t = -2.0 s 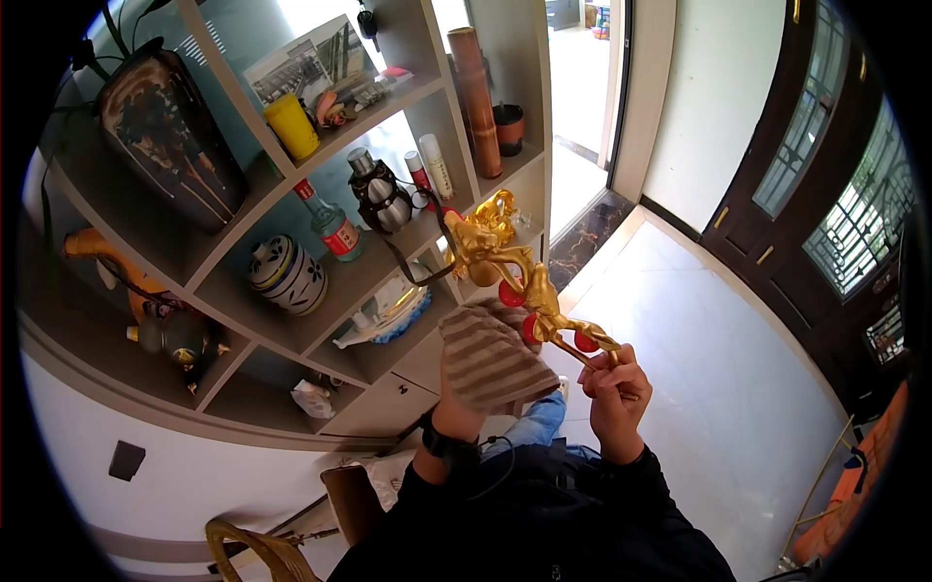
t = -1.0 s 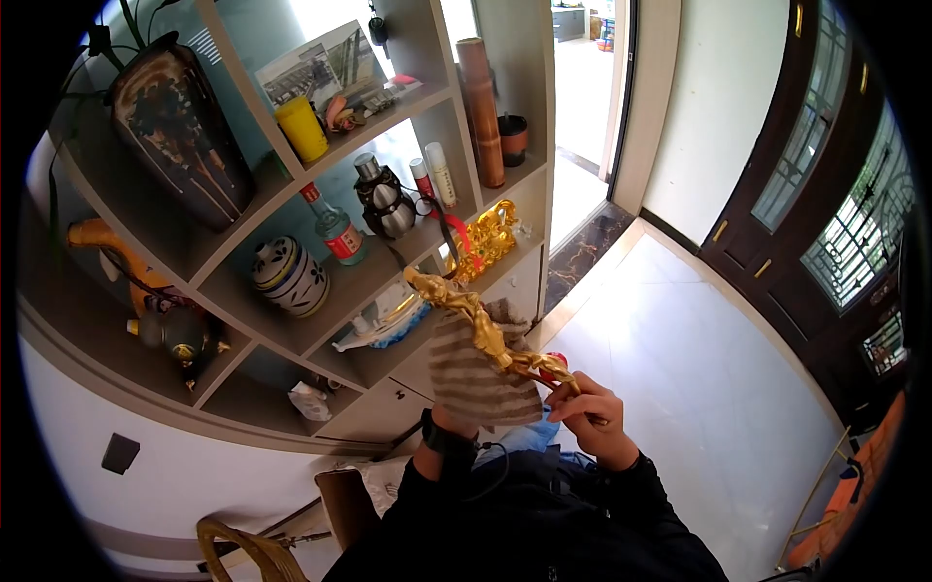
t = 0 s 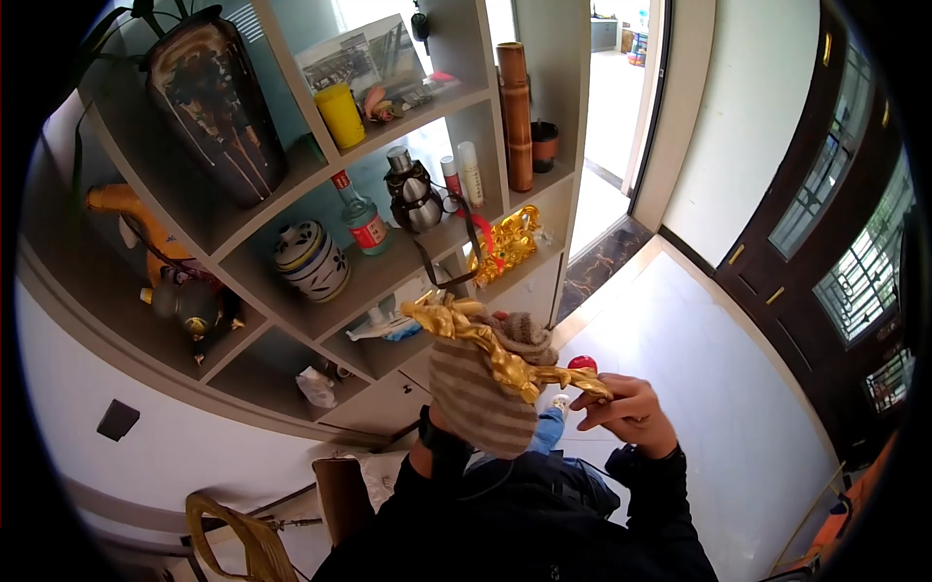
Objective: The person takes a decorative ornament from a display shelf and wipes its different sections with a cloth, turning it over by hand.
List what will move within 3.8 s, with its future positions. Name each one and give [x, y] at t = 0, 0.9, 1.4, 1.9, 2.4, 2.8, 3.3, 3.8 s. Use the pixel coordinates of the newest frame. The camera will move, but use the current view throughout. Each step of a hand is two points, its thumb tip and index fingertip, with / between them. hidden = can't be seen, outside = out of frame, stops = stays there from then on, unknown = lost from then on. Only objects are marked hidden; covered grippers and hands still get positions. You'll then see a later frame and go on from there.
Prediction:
golden branch ornament with birds and red fruit: [504, 358] [468, 324] [476, 317] [534, 263] [511, 283] [517, 311] [484, 301] [397, 314]
brown striped cloth: [484, 390] [479, 376] [467, 363] [498, 357] [505, 363] [508, 374] [481, 385] [426, 396]
left hand: [469, 341]/[498, 314] [454, 356]/[475, 332] [472, 333]/[467, 307] [504, 353]/[504, 324] [532, 355]/[528, 310] [500, 345]/[523, 314] [499, 358]/[472, 325] [423, 373]/[421, 351]
right hand: [591, 415]/[587, 426] [546, 405]/[546, 415] [558, 385]/[558, 397] [613, 337]/[623, 348] [581, 385]/[579, 398] [588, 400]/[582, 423] [552, 394]/[556, 405] [497, 367]/[515, 370]

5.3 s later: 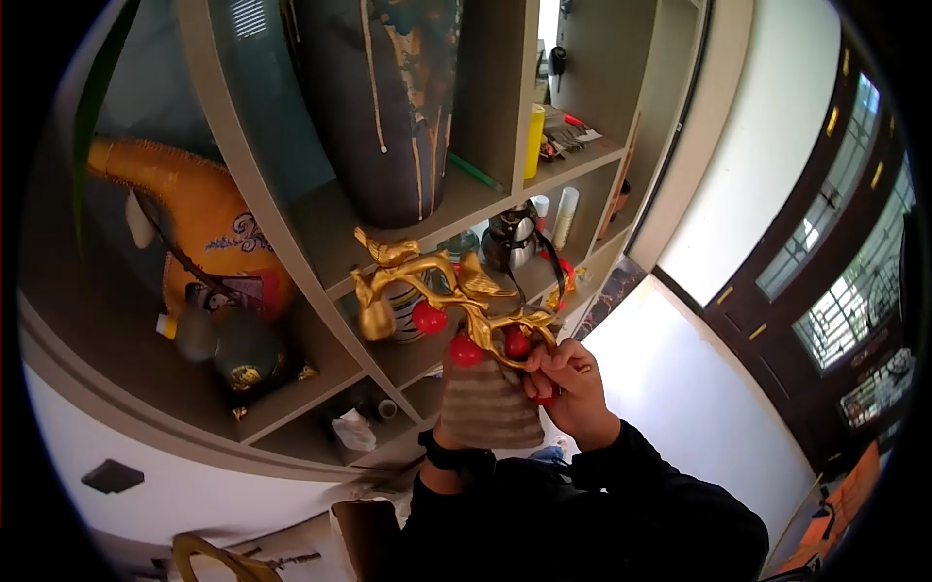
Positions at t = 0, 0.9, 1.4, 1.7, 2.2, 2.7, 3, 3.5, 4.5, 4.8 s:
golden branch ornament with birds and red fruit: [459, 297] [389, 347] [397, 310] [492, 293] [578, 302] [523, 288] [542, 294] [492, 342] [588, 316] [594, 292]
brown striped cloth: [489, 393] [499, 396] [482, 377] [510, 388] [558, 378] [559, 372] [530, 369] [545, 370] [500, 372] [528, 413]
left hand: [496, 374]/[495, 346] [495, 379]/[473, 333] [487, 358]/[470, 313] [536, 371]/[518, 321] [557, 321]/[563, 306] [556, 336]/[564, 318] [502, 338]/[525, 324] [529, 385]/[522, 342] [516, 392]/[497, 354] [531, 434]/[523, 395]
right hand: [547, 361]/[558, 368] [528, 395]/[537, 384] [505, 375]/[522, 331] [591, 353]/[577, 337] [639, 364]/[609, 338] [611, 338]/[591, 314] [631, 349]/[609, 319] [586, 367]/[576, 343] [654, 387]/[676, 363] [647, 383]/[674, 366]

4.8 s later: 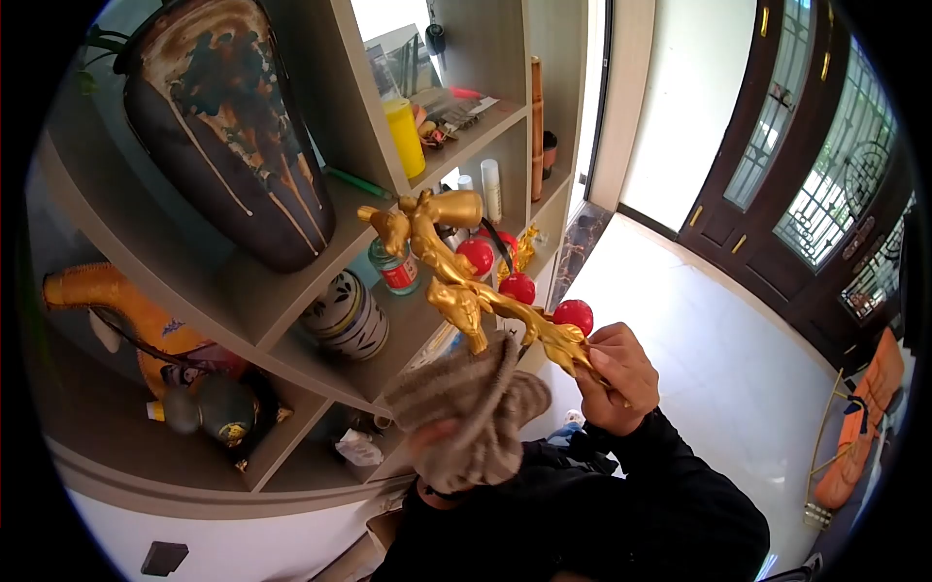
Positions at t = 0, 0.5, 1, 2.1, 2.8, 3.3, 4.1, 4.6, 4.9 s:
golden branch ornament with birds and red fruit: [478, 288] [462, 296] [456, 292] [435, 313] [442, 303] [457, 301] [467, 308] [481, 320] [506, 293]
brown striped cloth: [469, 412] [451, 447] [475, 413] [480, 409] [494, 411] [486, 394] [454, 413] [449, 346] [496, 367]
left hand: [476, 432]/[460, 395] [437, 433]/[474, 397] [439, 406]/[495, 378] [508, 417]/[498, 369] [508, 414]/[491, 370] [515, 397]/[493, 367] [425, 405]/[479, 383] [493, 364]/[438, 318] [507, 369]/[478, 328]
right hand: [569, 367]/[585, 350] [553, 407]/[546, 408] [558, 422]/[560, 430] [543, 424]/[546, 425] [542, 404]/[556, 420] [547, 382]/[560, 405] [556, 352]/[577, 368] [570, 371]/[597, 365] [582, 381]/[599, 388]

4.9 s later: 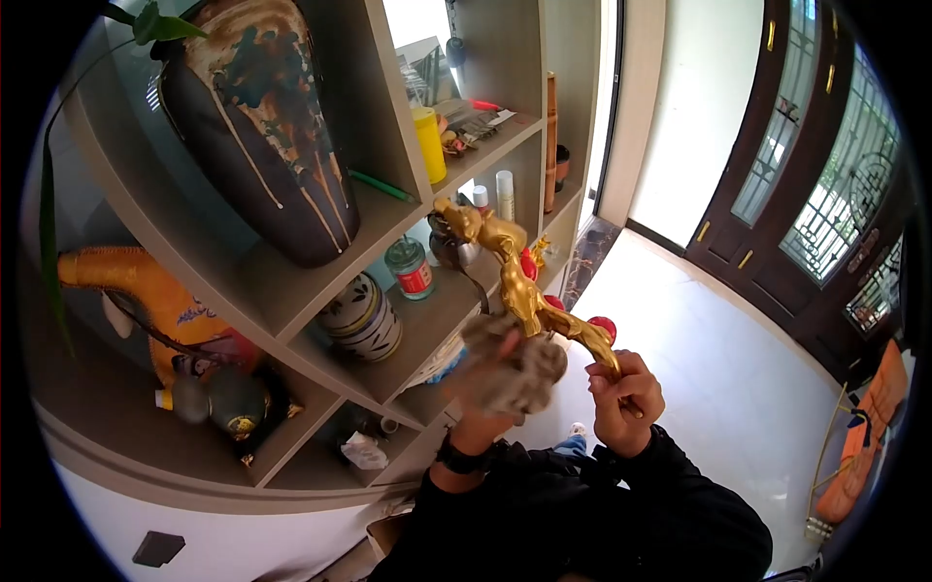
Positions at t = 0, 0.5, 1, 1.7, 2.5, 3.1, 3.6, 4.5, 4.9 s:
golden branch ornament with birds and red fruit: [524, 291] [558, 267] [561, 287] [579, 300] [563, 326] [552, 341] [528, 301] [483, 325] [485, 340]
brown striped cloth: [510, 367] [443, 321] [476, 342] [471, 342] [492, 390] [489, 390] [449, 397] [490, 380] [481, 396]
left hand: [521, 368]/[493, 329] [443, 333]/[411, 310] [485, 333]/[462, 305] [474, 367]/[463, 326] [474, 382]/[478, 352] [460, 367]/[480, 351] [435, 383]/[408, 364] [458, 377]/[456, 336] [445, 373]/[459, 350]
right hand: [594, 376]/[611, 383] [650, 310]/[661, 309] [644, 303]/[643, 289] [643, 327]/[641, 326] [622, 344]/[623, 344] [643, 325]/[651, 320] [613, 317]/[618, 309] [568, 353]/[580, 348] [549, 378]/[544, 352]

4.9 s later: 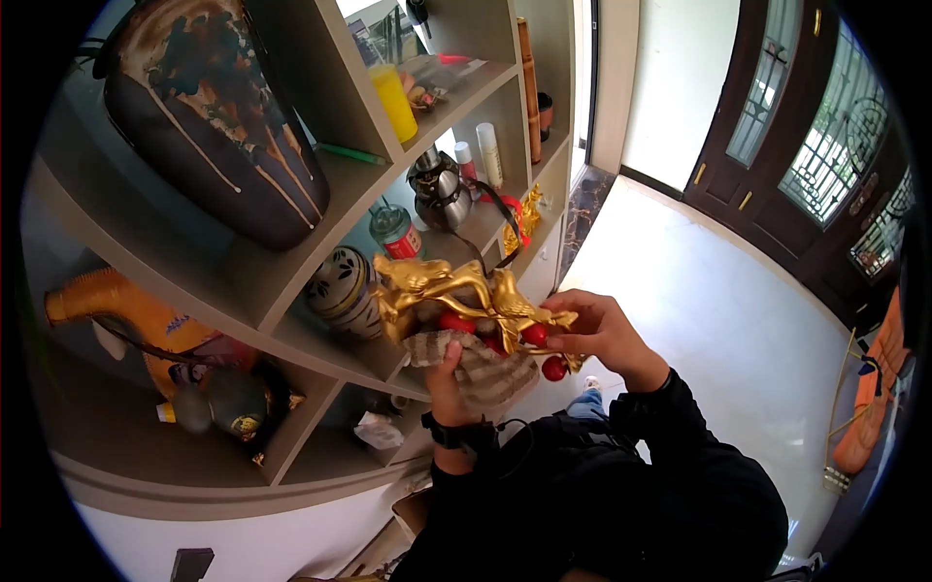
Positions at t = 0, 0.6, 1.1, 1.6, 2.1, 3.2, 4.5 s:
golden branch ornament with birds and red fruit: [478, 303] [511, 308] [513, 325] [594, 242] [582, 244] [652, 231] [626, 268]
brown striped cloth: [481, 364] [504, 372] [503, 389] [512, 339] [541, 339] [538, 343] [497, 323]
left hand: [438, 343]/[452, 316] [494, 347]/[485, 314] [507, 366]/[499, 335] [534, 343]/[506, 309] [570, 328]/[539, 294] [557, 346]/[532, 309] [500, 333]/[497, 300]
right hand: [552, 338]/[543, 309] [550, 345]/[538, 336] [551, 353]/[537, 347] [609, 292]/[572, 283] [593, 308]/[578, 295] [617, 288]/[594, 273] [590, 290]/[576, 294]

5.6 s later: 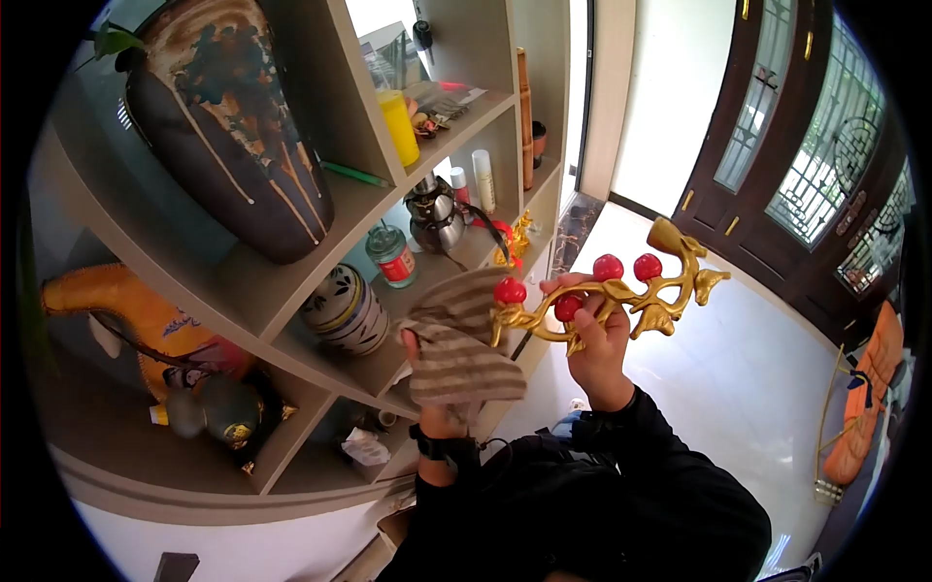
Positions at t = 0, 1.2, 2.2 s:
golden branch ornament with birds and red fruit: [615, 292] [598, 297] [559, 320]
brown striped cloth: [462, 340] [515, 403] [266, 381]
left hand: [411, 355]/[448, 328] [520, 384]/[508, 382] [282, 387]/[240, 373]
right hand: [574, 313]/[571, 288] [584, 331]/[583, 323] [561, 352]/[541, 338]

